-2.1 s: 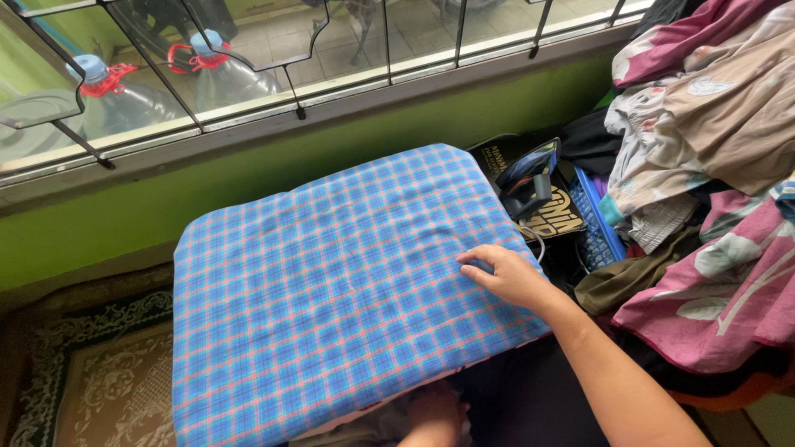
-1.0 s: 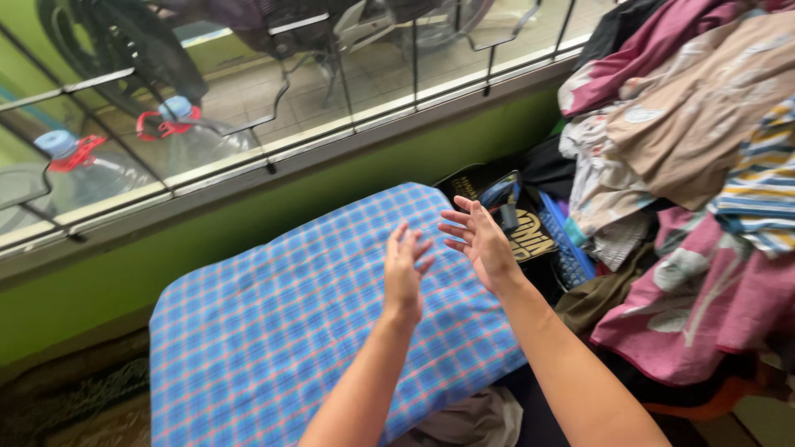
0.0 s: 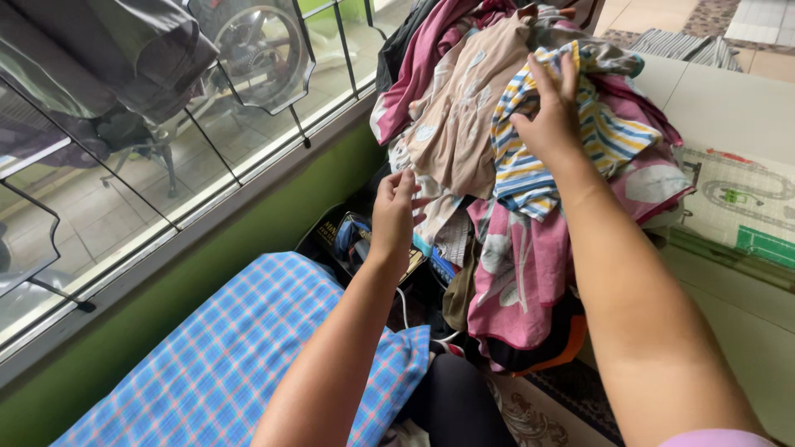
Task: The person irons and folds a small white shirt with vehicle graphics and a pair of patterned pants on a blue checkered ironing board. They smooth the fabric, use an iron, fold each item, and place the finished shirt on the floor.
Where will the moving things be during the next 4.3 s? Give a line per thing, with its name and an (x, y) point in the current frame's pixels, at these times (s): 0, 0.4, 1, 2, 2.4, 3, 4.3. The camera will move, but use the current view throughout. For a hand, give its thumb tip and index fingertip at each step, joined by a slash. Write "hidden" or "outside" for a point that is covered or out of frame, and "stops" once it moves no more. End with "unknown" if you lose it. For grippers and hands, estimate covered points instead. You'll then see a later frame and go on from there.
yellow and blue striped tank top: (565, 137) (578, 128) (283, 300) (231, 388) (168, 431) (96, 319) (237, 322)
left hand: (407, 173)/(414, 176) (413, 205)/(401, 191) (318, 305)/(321, 295) outside/(231, 428) outside/(89, 429) (8, 446)/(32, 419) (412, 202)/(408, 189)
right hand: (519, 116)/(531, 65) (480, 114)/(477, 102) (314, 195)/(313, 188) (321, 331)/(329, 314) (297, 249)/(294, 232) (272, 263)/(274, 254) (465, 117)/(464, 112)

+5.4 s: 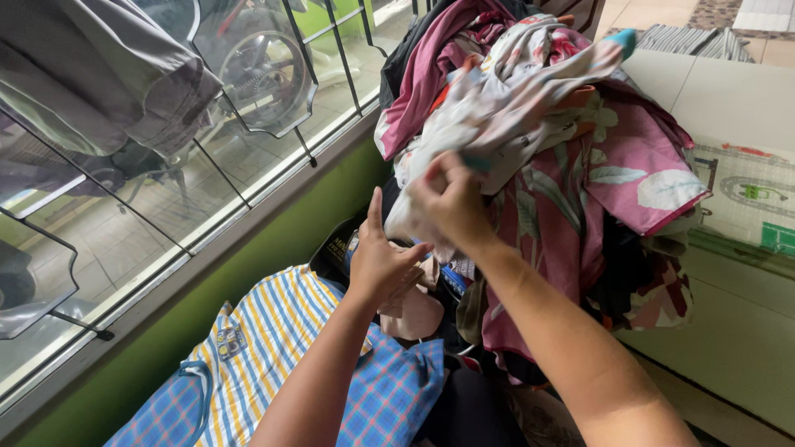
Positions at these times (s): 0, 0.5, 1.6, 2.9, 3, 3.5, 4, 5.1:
beige printed garment: (410, 304) (405, 309) (434, 280) outside outside outside outside outside
white patterned garment with orange cuffs: (528, 124) (494, 150) (470, 154) (250, 361) (232, 393) (284, 381) (297, 372) outside
white shirt with vehicle graphics: (522, 43) (522, 43) (522, 43) (522, 43) (522, 43) (522, 43) (456, 208) outside
left hand: (422, 247)/(376, 200) (378, 246)/(373, 228) (397, 214)/(397, 204) (233, 294)/(241, 280) (228, 321)/(234, 308) (279, 378)/(258, 351) (275, 376)/(268, 342) outside
right hand: (418, 188)/(430, 183) (476, 162)/(486, 118) (459, 177)/(469, 173) (210, 307)/(219, 293) (205, 355)/(207, 332) (287, 362)/(274, 348) (405, 283)/(399, 267) (95, 442)/(66, 395)

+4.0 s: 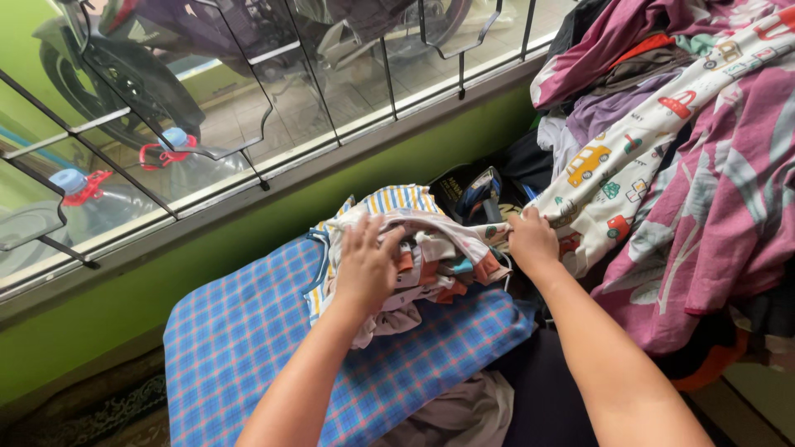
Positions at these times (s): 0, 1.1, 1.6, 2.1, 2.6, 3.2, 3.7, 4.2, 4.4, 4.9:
yellow and blue striped tank top: (385, 205) (385, 205) (385, 205) (385, 205) (385, 205) (378, 213) (476, 224) (677, 126) (690, 129) (690, 129)
beige printed garment: (397, 304) (397, 304) (397, 304) (397, 304) (365, 281) (416, 252) (510, 144) (781, 121) (775, 118) (775, 118)
white patterned garment with orange cuffs: (416, 261) (347, 306) (353, 277) (285, 317) (92, 319) (183, 338) (476, 267) stops
white shirt with vehicle graphics: (609, 174) (199, 325) (236, 356) (180, 407) stops
left hand: (389, 260)/(396, 229) (184, 249)/(181, 238) (181, 351)/(172, 329) (329, 278)/(293, 227) (78, 269)/(27, 276) (309, 335)/(296, 296) (446, 183)/(432, 161) (661, 151)/(635, 114) (647, 159)/(622, 125) (476, 188)/(449, 145)
right hand: (510, 233)/(509, 218) (289, 236)/(275, 197) (365, 297)/(357, 241) (315, 257)/(298, 248) (340, 269)/(334, 233) (373, 265)/(362, 245) (498, 170)/(510, 142) (736, 128)/outside (763, 122)/outside (495, 174)/(533, 108)

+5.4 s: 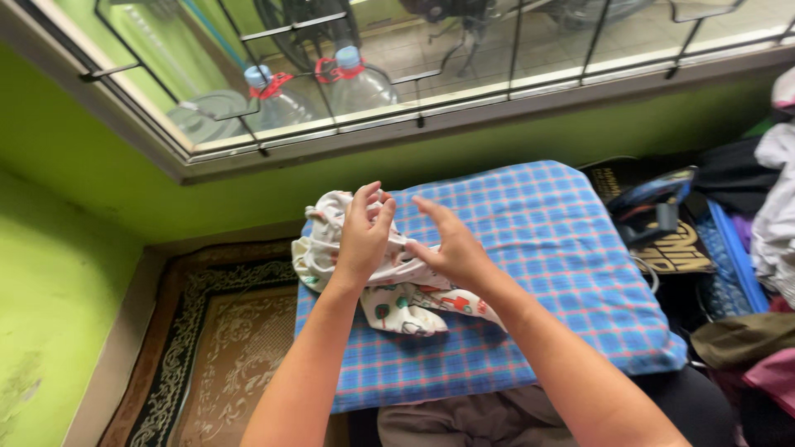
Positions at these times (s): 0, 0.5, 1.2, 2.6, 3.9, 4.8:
white patterned garment with orange cuffs: (354, 242) (428, 231) (531, 236) (504, 287) (368, 236) (336, 228)
white shirt with vehicle graphics: (404, 308) (380, 301) (402, 274) (387, 231) (152, 181) (373, 255)
left hand: (391, 203)/(378, 183) (342, 251)/(316, 237) (380, 263)/(375, 255) (358, 151)/(363, 138) (133, 149)/(106, 145) (440, 184)/(431, 171)
right hand: (408, 247)/(418, 197) (473, 207)/(465, 199) (481, 287)/(478, 226) (522, 263)/(516, 250) (363, 209)/(368, 187) (436, 232)/(443, 165)

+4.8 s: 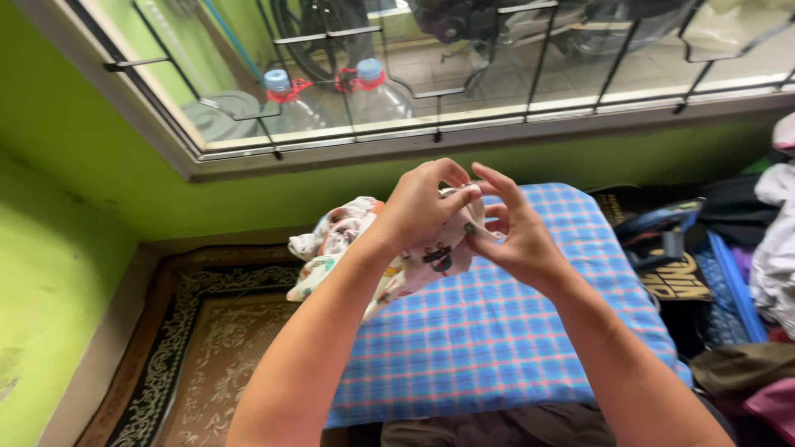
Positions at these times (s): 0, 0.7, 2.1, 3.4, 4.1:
white shirt with vehicle graphics: (416, 261) (452, 277) (516, 291) (534, 190) (555, 219)
left hand: (476, 194)/(464, 181) (494, 288)/(487, 290) (452, 284)/(450, 281) (437, 108)/(432, 104) (446, 162)/(455, 155)
right hand: (469, 242)/(478, 175) (558, 259)/(555, 251) (560, 323)/(556, 302) (668, 143)/(673, 136) (542, 307)/(554, 289)

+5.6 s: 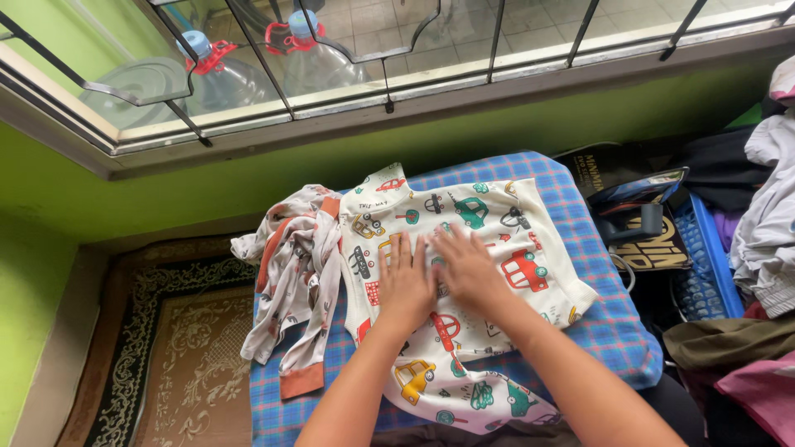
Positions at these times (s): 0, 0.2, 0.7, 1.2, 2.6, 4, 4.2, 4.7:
dark clothes iron: (636, 207) (636, 207) (636, 207) (645, 192) (466, 247) (389, 285) (410, 302) (449, 327)
left hand: (432, 275)/(416, 237) (406, 274)/(372, 242) (451, 259)/(434, 233) (520, 246)/(510, 212) (364, 271)/(367, 245) (345, 317)/(336, 324) (345, 318)/(335, 323) (385, 266)/(374, 245)
right hand: (437, 269)/(433, 238) (467, 262)/(479, 222) (575, 231)/(581, 214) (635, 206)/(649, 213) (474, 255)/(474, 213) (371, 274)/(395, 258) (392, 301)/(407, 281) (434, 330)/(452, 305)

